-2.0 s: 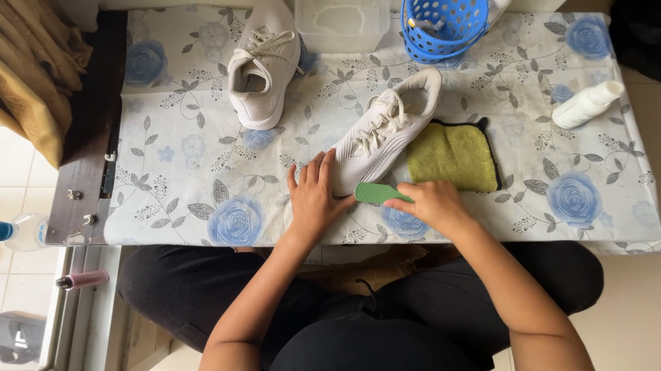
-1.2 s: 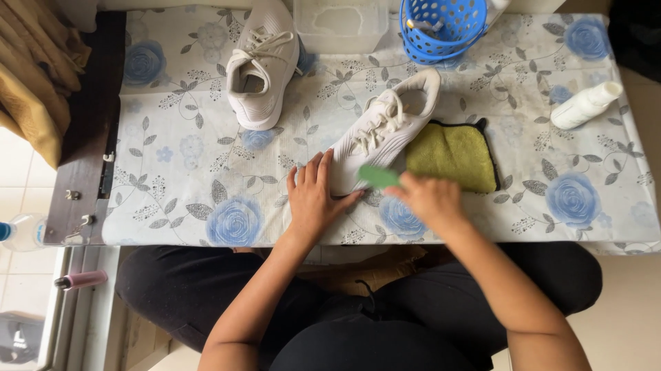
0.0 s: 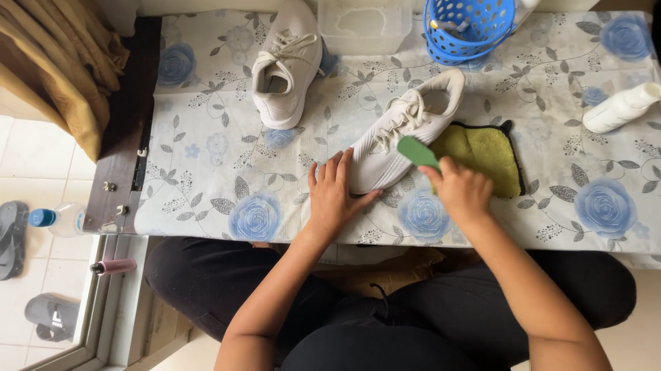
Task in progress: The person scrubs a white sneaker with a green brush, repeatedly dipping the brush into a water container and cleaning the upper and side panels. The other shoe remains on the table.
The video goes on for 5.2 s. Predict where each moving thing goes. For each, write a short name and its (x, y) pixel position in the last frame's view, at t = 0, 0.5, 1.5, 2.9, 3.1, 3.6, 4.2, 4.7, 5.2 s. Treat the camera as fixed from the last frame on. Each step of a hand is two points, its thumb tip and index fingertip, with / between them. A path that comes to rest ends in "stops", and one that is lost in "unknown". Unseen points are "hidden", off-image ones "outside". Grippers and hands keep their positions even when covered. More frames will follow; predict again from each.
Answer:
white sneaker: (405, 133) (403, 134) (402, 133) (403, 132) (405, 140) (403, 149) (396, 155) stops
green scrub brush: (419, 154) (391, 180) (399, 166) (477, 105) (490, 107) (486, 101) (477, 112) (363, 184) (342, 176)
left hand: (379, 195)/(348, 148) (378, 196)/(345, 149) (377, 198)/(343, 151) (367, 190)/(346, 144) (359, 190)/(342, 142) (361, 205)/(324, 133) (365, 196)/(305, 149) (366, 207)/(313, 160) (364, 206)/(299, 154)
right hand: (412, 177)/(437, 180) (396, 194)/(421, 194) (403, 183)/(430, 180) (477, 123)/(491, 133) (476, 127)/(497, 103) (466, 127)/(475, 127) (469, 130)/(479, 128) (378, 201)/(376, 176) (350, 191)/(358, 174)

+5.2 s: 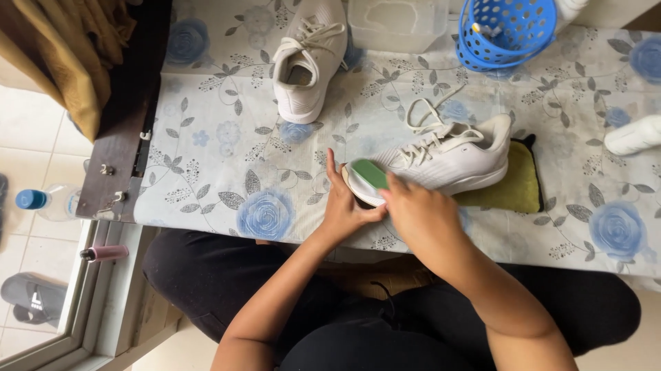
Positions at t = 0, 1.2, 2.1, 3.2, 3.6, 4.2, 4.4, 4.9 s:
white sneaker: (434, 163) (438, 161) (418, 149) (422, 158) (433, 153) (431, 150) (436, 149) (437, 151)
green scrub brush: (373, 176) (520, 134) (457, 126) (426, 26) (503, 66) (501, 140) (443, 173) (452, 170)
left hand: (394, 210)/(327, 149) (397, 198)/(320, 147) (381, 172)/(346, 157) (387, 189)/(341, 166) (401, 193)/(345, 164) (404, 190)/(352, 165) stops
right hand: (381, 194)/(389, 175) (519, 163)/(532, 146) (463, 150)/(473, 129) (435, 29)/(445, 40) (515, 95)/(522, 72) (491, 175)/(507, 151) (454, 194)/(466, 169) (461, 198)/(474, 169)

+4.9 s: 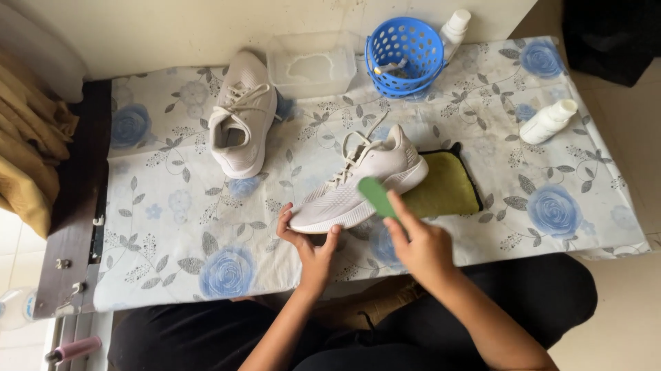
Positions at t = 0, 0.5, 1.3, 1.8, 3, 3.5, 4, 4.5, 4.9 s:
green scrub brush: (377, 198) (388, 193) (393, 193) (408, 186) (376, 205) (369, 202) (397, 168) (352, 217) (356, 216)
right hand: (392, 220)/(393, 193) (397, 219)/(396, 186) (403, 220)/(402, 189) (416, 216)/(414, 187) (393, 226)/(395, 197) (380, 225)/(378, 198) (399, 196)/(402, 173) (378, 232)/(369, 210) (378, 232)/(371, 215)

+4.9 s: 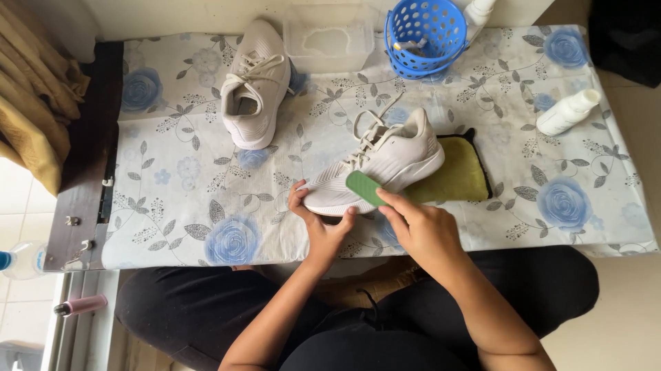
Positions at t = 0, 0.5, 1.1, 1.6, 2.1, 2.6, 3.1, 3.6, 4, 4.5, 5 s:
white sneaker: (378, 168) (375, 169) (372, 168) (370, 167) (372, 167) (374, 177) (378, 178) (372, 180) (375, 179) (375, 183) (371, 186)
green scrub brush: (367, 190) (388, 170) (434, 137) (425, 150) (412, 164) (442, 157) (437, 154) (380, 183) (348, 206) (357, 188) (399, 162)
right hand: (388, 207)/(382, 190) (399, 198)/(396, 184) (436, 164)/(434, 149) (429, 174)/(430, 161) (417, 190)/(420, 176) (440, 179)/(447, 170) (434, 178)/(439, 167) (387, 205)/(390, 187) (365, 224)/(364, 207) (370, 209)/(368, 200) (402, 191)/(403, 174)

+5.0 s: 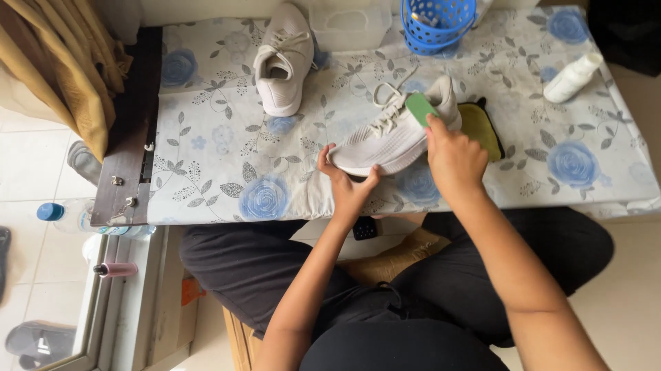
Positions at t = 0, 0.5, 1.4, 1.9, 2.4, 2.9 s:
white sneaker: (396, 134) (398, 129) (403, 117) (390, 114) (376, 117) (378, 122)
green scrub brush: (421, 110) (397, 135) (385, 136) (460, 99) (447, 107) (439, 111)
left hand: (379, 169)/(327, 148) (381, 169)/(328, 145) (384, 159)/(334, 138) (366, 141)/(315, 129) (342, 143)/(295, 140) (353, 151)/(303, 144)
right hand: (425, 138)/(425, 122) (409, 158)/(402, 141) (414, 144)/(401, 130) (462, 114)/(455, 131) (459, 121)/(461, 120) (459, 100)/(460, 114)

